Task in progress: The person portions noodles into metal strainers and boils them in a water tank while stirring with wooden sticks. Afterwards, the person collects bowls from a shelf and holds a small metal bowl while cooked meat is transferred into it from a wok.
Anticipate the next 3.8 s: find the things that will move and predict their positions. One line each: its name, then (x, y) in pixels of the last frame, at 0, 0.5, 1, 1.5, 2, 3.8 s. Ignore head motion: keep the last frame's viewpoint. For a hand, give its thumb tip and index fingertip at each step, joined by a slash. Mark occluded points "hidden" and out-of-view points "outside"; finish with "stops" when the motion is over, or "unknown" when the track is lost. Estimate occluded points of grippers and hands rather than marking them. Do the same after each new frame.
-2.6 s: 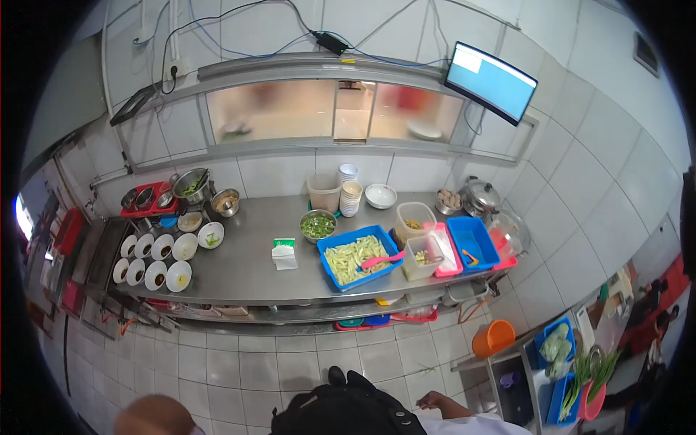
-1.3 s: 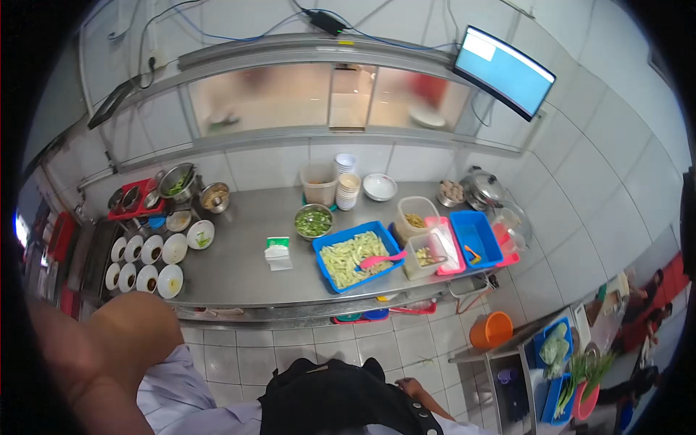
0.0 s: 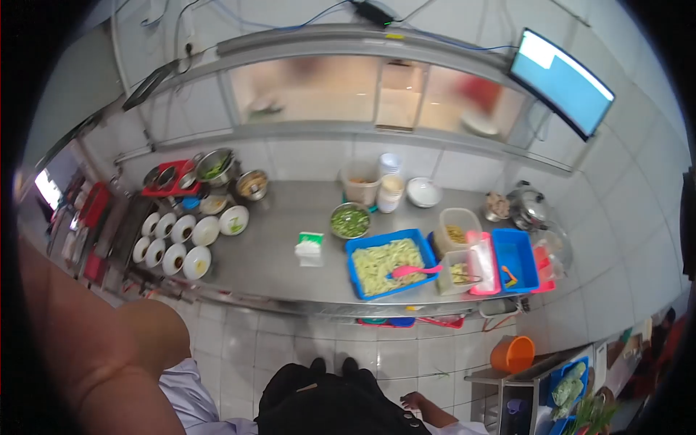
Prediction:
right hand: (404, 410)/(399, 408) (356, 364)/(359, 365) (216, 347)/(223, 346) (222, 345)/(224, 343) (122, 321)/(127, 321) unknown

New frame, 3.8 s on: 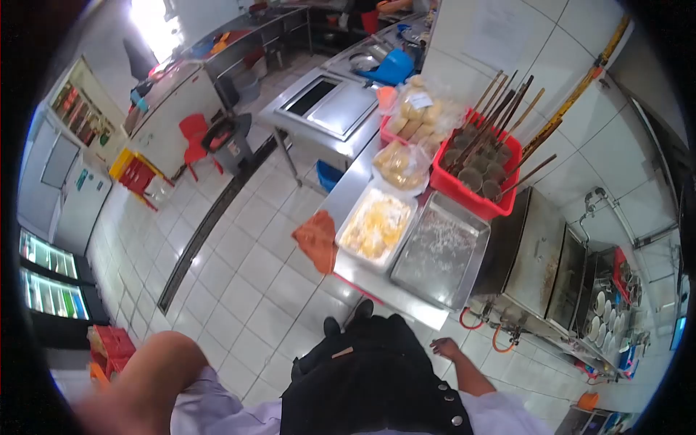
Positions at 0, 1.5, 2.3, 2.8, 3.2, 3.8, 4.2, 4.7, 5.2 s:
clear plastic bag of noodles: (413, 103) (427, 93) (425, 89) (404, 81) (440, 214) (440, 281) (428, 288) (443, 275) (427, 204)

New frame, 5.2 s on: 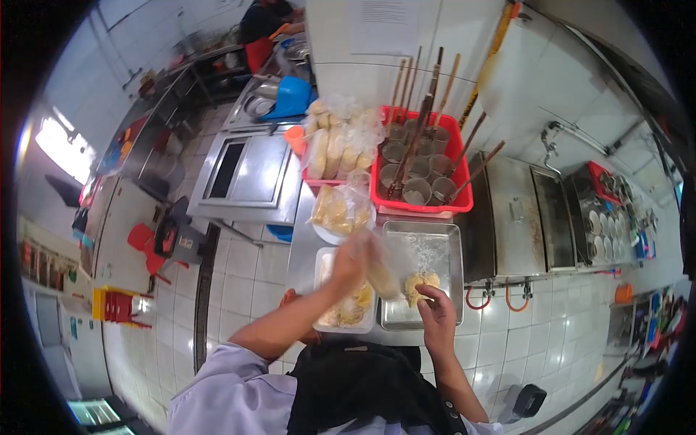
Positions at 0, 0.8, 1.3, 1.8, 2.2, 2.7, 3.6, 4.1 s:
clear plastic bag of noodles: (382, 269) (342, 126) (341, 134) stops
steel tank lid with handle: (517, 216) (517, 216) (517, 216) (517, 216) (514, 215) (521, 215) (536, 216) (546, 219)
left hand: (369, 235)/(376, 250) (370, 135)/(375, 124) (368, 245)/(369, 228) (399, 349)/(399, 347) (385, 401)/(378, 402) (424, 402)/(417, 400) (424, 409)/(417, 404) (427, 407)/(418, 405)
right hand: (424, 300)/(422, 290) (430, 357)/(431, 352) (438, 289)/(442, 272) (504, 250)/(506, 245) (520, 209)/(526, 206) (524, 206)/(529, 204) (540, 206)/(544, 204) (551, 215)/(554, 214)

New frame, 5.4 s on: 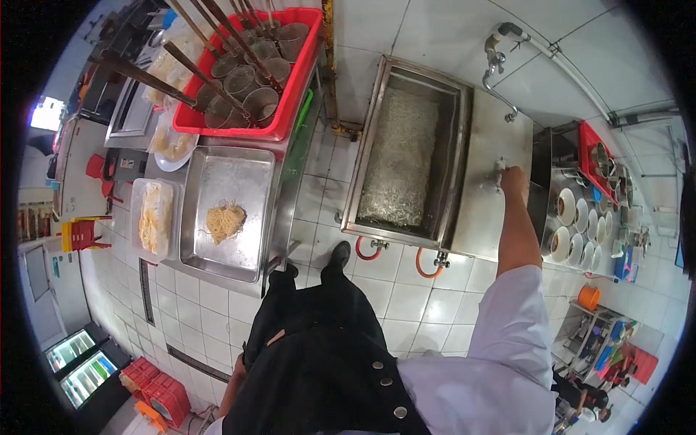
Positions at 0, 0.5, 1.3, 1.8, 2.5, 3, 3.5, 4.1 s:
portion of yellow noodles: (234, 220) (234, 220) (226, 224) (224, 238) (197, 241) (203, 249) (212, 244) (200, 239)
portion of yellow noodles: (217, 223) (217, 223) (214, 222) (217, 214) (211, 185) stops
left hand: (256, 359)/(256, 354) (245, 347)/(245, 345) (212, 234)/(214, 210) (206, 215)/(212, 198) (166, 237)/(164, 219) (174, 240)/(178, 223) (202, 243)/(203, 232) (179, 234)/(185, 214)
right hand: (500, 170)/(508, 174) (490, 181)/(493, 176) (222, 227)/(226, 218) (220, 255)/(225, 243) (192, 258)/(192, 243) (199, 260)/(200, 251) (207, 254)/(203, 241) (194, 262)/(191, 252)

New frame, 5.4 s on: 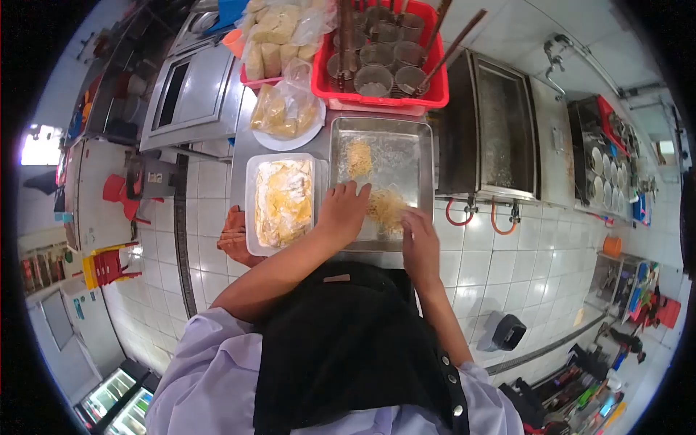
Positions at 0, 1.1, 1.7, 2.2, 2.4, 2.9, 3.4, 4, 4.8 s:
portion of yellow noodles: (386, 209) (383, 212) (392, 213) (398, 212) (397, 210) (402, 227) (366, 229) (413, 231) (370, 214)
metal noodle strainer with wooden handle: (411, 82) (411, 82) (421, 83) (404, 96) (379, 142) (370, 174) (361, 180) (373, 207) (368, 211)
left hand: (356, 213)/(365, 185) (365, 201)/(366, 173) (459, 62)/(456, 59) (450, 135)/(457, 137) (399, 192)/(409, 193) (370, 222)/(386, 218) (362, 215)/(368, 217) (365, 236)/(366, 235) (362, 238)/(365, 230)
right hand: (407, 228)/(404, 217) (401, 232)/(395, 219) (415, 251)/(415, 239) (356, 221)/(362, 204) (375, 240)/(381, 232) (371, 243)/(380, 226) (369, 235)/(376, 215) (405, 240)/(407, 218) (385, 232)/(388, 220)

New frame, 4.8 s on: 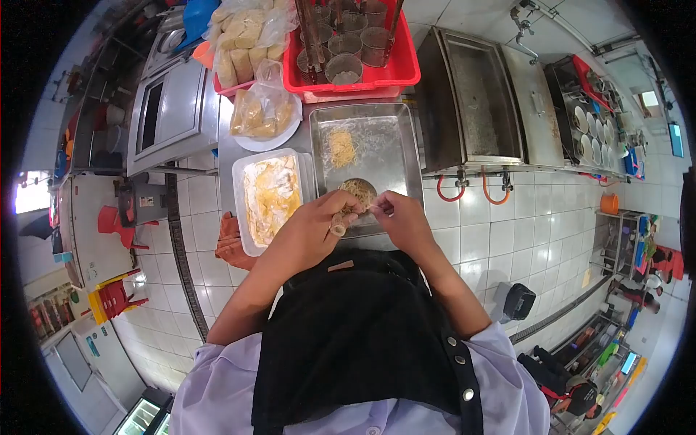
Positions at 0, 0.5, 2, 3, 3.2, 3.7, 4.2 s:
portion of yellow noodles: (357, 196) (357, 198) hidden hidden (371, 221) (366, 241) (351, 224)
metal noodle strainer with wooden handle: (357, 196) (358, 198) (333, 188) (335, 201) (365, 210) (367, 229) (357, 219)
left hand: (351, 218)/(353, 211) (342, 217)/(337, 212) (340, 183)/(332, 169) (336, 200)/(328, 191) (349, 223)/(348, 216) (351, 269)/(358, 263) (343, 254)/(350, 246)
right hand: (376, 213)/(377, 201) (368, 224)/(378, 205) (393, 379)/(389, 379) (380, 371)/(376, 369) (408, 366)/(405, 365) (426, 276)/(432, 263) (356, 206)/(351, 204)

